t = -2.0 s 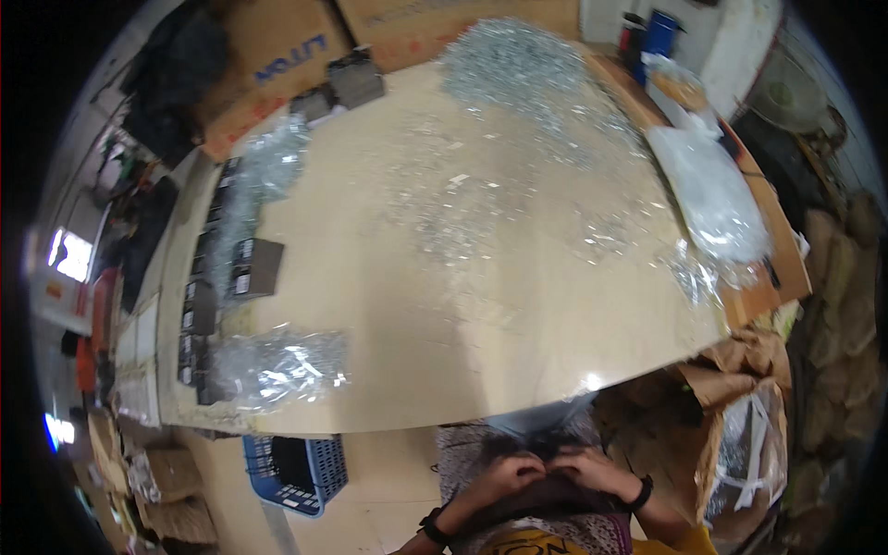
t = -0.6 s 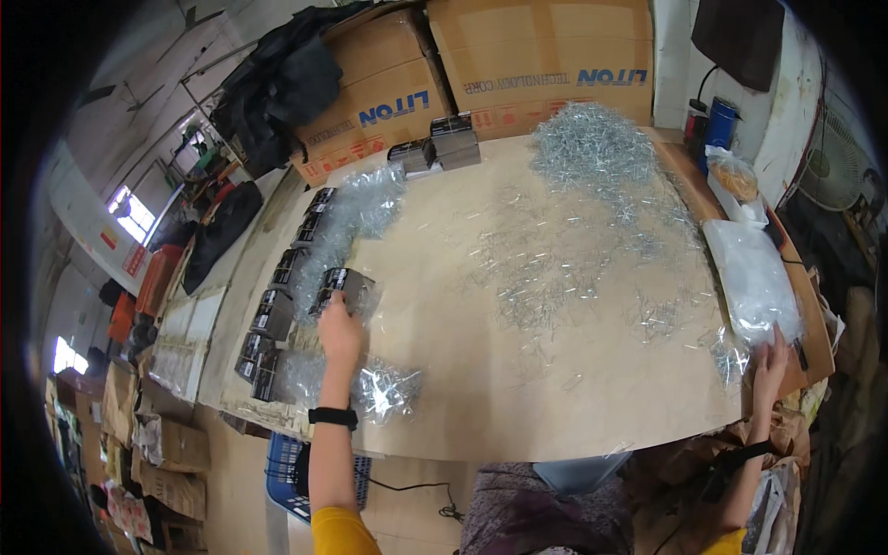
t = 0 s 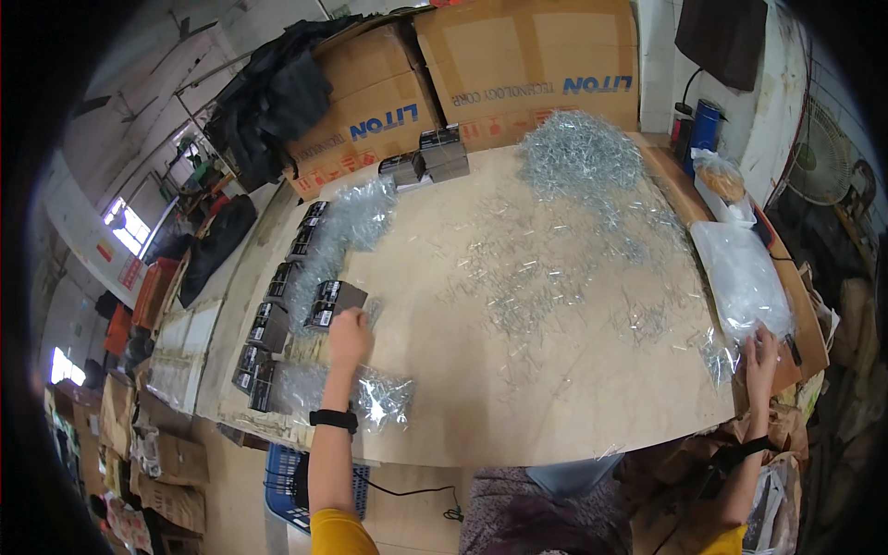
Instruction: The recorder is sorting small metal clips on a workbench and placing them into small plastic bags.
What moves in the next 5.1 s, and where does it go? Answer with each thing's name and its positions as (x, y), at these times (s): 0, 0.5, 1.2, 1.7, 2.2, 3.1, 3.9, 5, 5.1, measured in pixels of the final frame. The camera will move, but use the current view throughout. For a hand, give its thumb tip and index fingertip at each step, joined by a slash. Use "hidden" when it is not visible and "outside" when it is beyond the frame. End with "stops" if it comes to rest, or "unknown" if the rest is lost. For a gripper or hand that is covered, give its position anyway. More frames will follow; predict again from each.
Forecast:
small clear plastic bag: hidden hidden (747, 356) (599, 480) (571, 518) (560, 520) (557, 510) (563, 512) (564, 514)
bunch of small metal clips: (644, 321) (644, 321) (644, 321) (644, 321) (644, 321) (644, 321) (644, 321) (569, 423) (571, 429)
left hand: (364, 320)/(359, 322) (361, 320)/(347, 305) (485, 450)/(487, 436) (590, 481)/(588, 457) (555, 503)/(558, 511) (546, 523)/(539, 519) (553, 516)/(558, 506) (561, 513)/(562, 505) (561, 515)/(562, 507)
right hand: (752, 340)/(758, 330) (765, 351)/(770, 337) (740, 364)/(744, 364) (620, 479)/(613, 484) (581, 507)/(577, 504) (574, 520)/(581, 515) (612, 399)/(624, 368) (589, 416)/(575, 395) (590, 418)/(577, 396)

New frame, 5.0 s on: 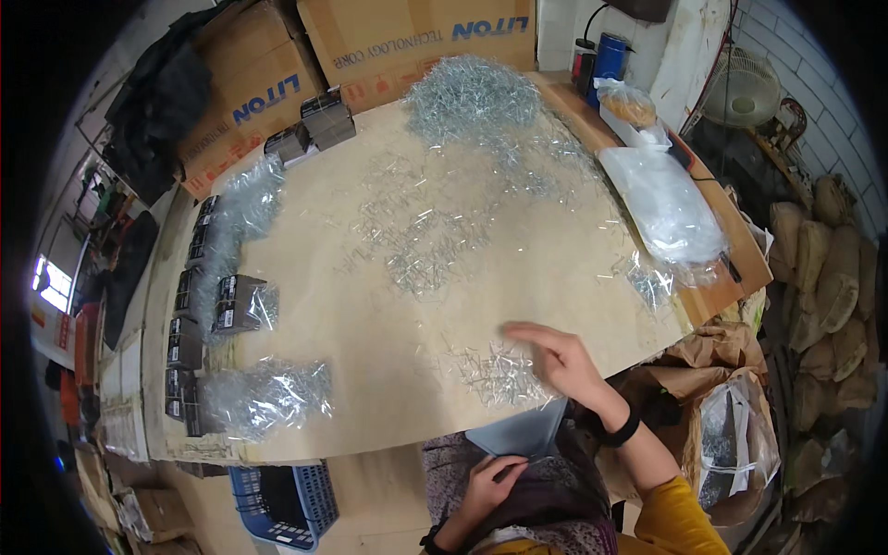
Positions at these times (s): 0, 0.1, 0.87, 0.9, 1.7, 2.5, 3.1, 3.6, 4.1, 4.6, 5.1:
small clear plastic bag: (524, 466) (526, 469) hidden hidden (530, 468) (533, 472) (453, 391) (377, 356) (272, 286) (267, 305) (267, 305)
bunch of small metal clips: (504, 375) (507, 382) (511, 423) (512, 426) (527, 457) hidden hidden hidden hidden hidden hidden
bunch of small metal clips: hidden hidden hidden hidden hidden hidden hidden (488, 262) (507, 285) stops
left hand: (523, 468)/(521, 459) (524, 470)/(522, 461) (530, 478)/(527, 469) (531, 479)/(527, 469) (527, 483)/(527, 476) (527, 477)/(527, 469) (468, 402)/(454, 364) (383, 356)/(371, 344) (275, 292)/(264, 290) (345, 394)/(318, 352) (444, 436)/(432, 411)
right hand: (524, 363)/(504, 343) (527, 365)/(507, 343) (491, 440)/(485, 409) (491, 440)/(483, 411) (546, 469)/(536, 453) (541, 476)/(531, 465) (526, 386)/(511, 341) (477, 292)/(462, 258) (697, 275)/(697, 262) (678, 296)/(683, 285) (687, 277)/(690, 271)

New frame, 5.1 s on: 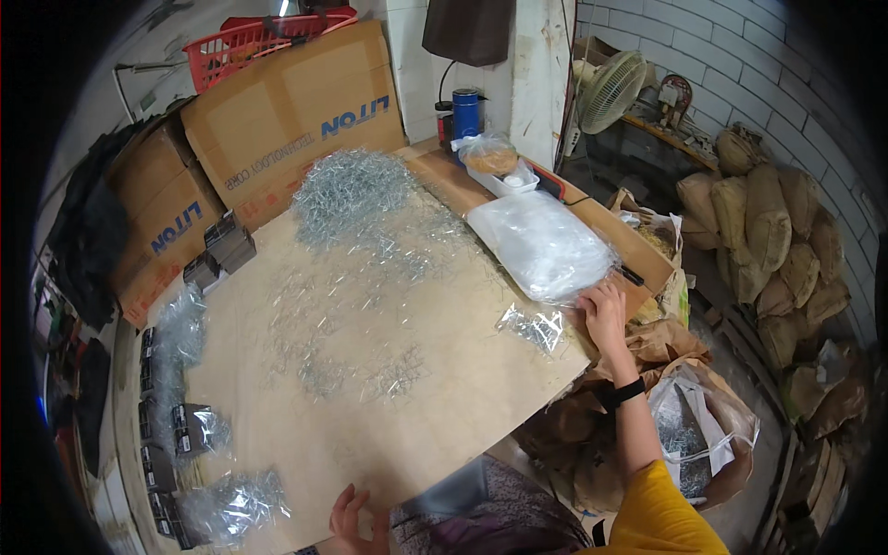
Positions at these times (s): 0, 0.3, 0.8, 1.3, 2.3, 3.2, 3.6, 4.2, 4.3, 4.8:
small clear plastic bag: hidden hidden (589, 283) (600, 300) (482, 512) (488, 525) (484, 517) (479, 516) (479, 515) (484, 521)
bunch of small metal clips: (393, 375) (393, 375) (393, 375) (393, 375) (393, 375) (393, 375) (393, 375) (382, 377) (381, 388) (422, 452)
left hand: (385, 513)/(365, 494) (395, 510)/(380, 492) (400, 505)/(386, 486) (410, 504)/(399, 488) (474, 537)/(472, 535) (483, 540)/(476, 542) (476, 524)/(468, 525) (482, 518)/(476, 512) stops
right hand: (583, 301)/(584, 294) (584, 279)/(590, 252) (600, 283)/(600, 278) (613, 311)/(610, 305) (505, 483)/(503, 483) (509, 522)/(511, 515) (490, 506)/(501, 494) (371, 417)/(352, 376) (373, 425)/(353, 392) (425, 430)/(407, 416)

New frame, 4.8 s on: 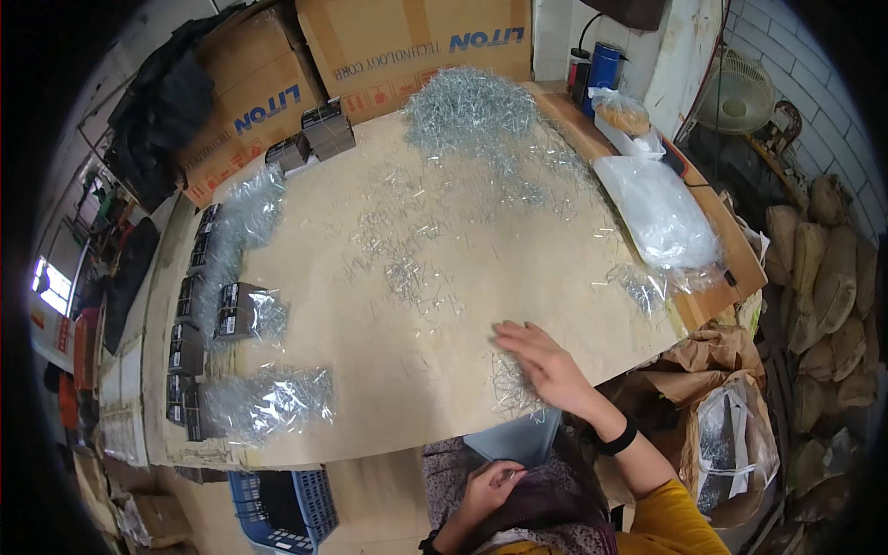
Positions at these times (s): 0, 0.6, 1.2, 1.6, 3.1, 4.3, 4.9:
small clear plastic bag: (524, 473) (525, 475) (532, 470) (533, 471) (495, 462) (270, 319) (270, 319)
small clear plastic bag: hidden hidden hidden hidden hidden (398, 396) (522, 465)
bunch of small metal clips: (515, 383) (526, 452) (531, 460) (532, 464) hidden hidden hidden
left hand: (522, 475)/(519, 467) (523, 480)/(521, 471) (526, 480)/(522, 473) (526, 481)/(522, 476) (491, 473)/(486, 456) (369, 401)/(411, 384) (509, 457)/(503, 455)
right hand: (515, 361)/(500, 342) (463, 415)/(445, 386) (546, 455)/(518, 446) (548, 468)/(543, 454) (527, 467)/(513, 440) (489, 400)/(475, 337) (530, 456)/(528, 450)

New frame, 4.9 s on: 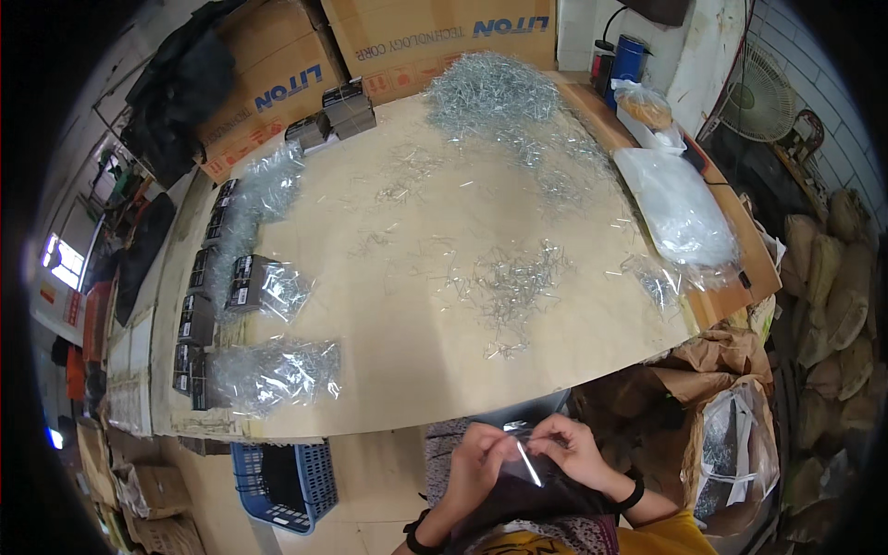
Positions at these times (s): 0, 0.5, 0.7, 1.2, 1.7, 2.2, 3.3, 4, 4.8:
small clear plastic bag: (523, 452) (525, 477) (527, 484) (526, 460) (523, 465) (530, 468) (520, 458) (525, 461) hidden
bunch of small metal clips: (511, 287) (511, 287) (511, 287) (511, 287) (511, 287) (511, 287) (497, 338) (506, 366) (511, 411)
left hand: (510, 443)/(504, 441) (511, 465)/(508, 459) (515, 475)/(512, 467) (510, 457)/(502, 449) (509, 479)/(518, 472) (516, 474)/(506, 471) (516, 463)/(518, 457) (521, 463)/(521, 457) (527, 470)/(525, 461)
right hand: (531, 444)/(530, 438) (534, 469)/(531, 454) (534, 482)/(528, 473) (539, 448)/(546, 440) (537, 475)/(521, 462) (542, 458)/(550, 452) (541, 351)/(520, 329) (567, 338)/(547, 305) (495, 432)/(500, 388)

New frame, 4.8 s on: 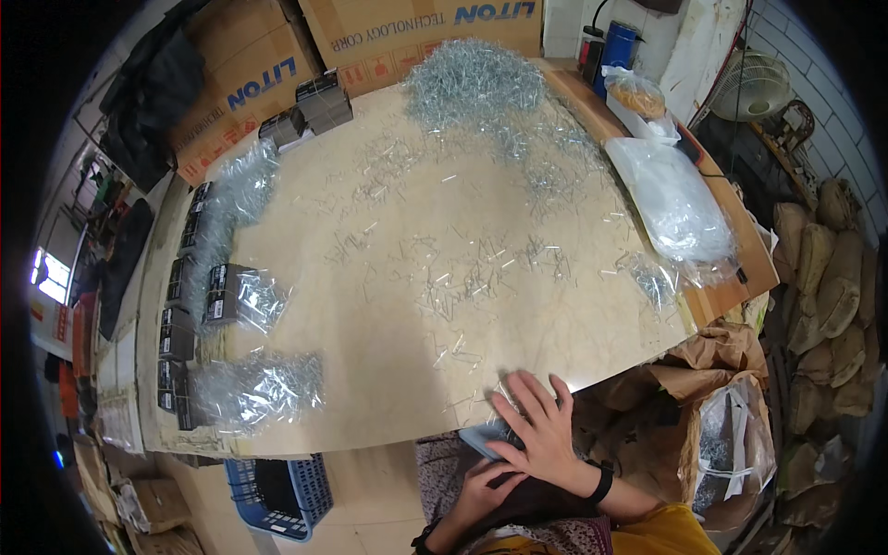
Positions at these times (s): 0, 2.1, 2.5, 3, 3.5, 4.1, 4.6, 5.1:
small clear plastic bag: hidden (529, 467) (512, 463) (264, 283) (272, 300) stops
left hand: (523, 475)/(520, 466) (523, 478)/(524, 474) (512, 474)/(511, 453) (276, 299)/(262, 301) (346, 380)/(316, 333) (436, 444)/(429, 423) (454, 442)/(450, 421) (466, 443)/(466, 425)
right hand: (489, 442)/(492, 398) (539, 469)/(532, 458) (538, 465)/(521, 461) (701, 265)/(699, 257) (681, 272)/(684, 263) (685, 267)/(686, 257) (679, 245)/(687, 238) (700, 263)/(705, 266)

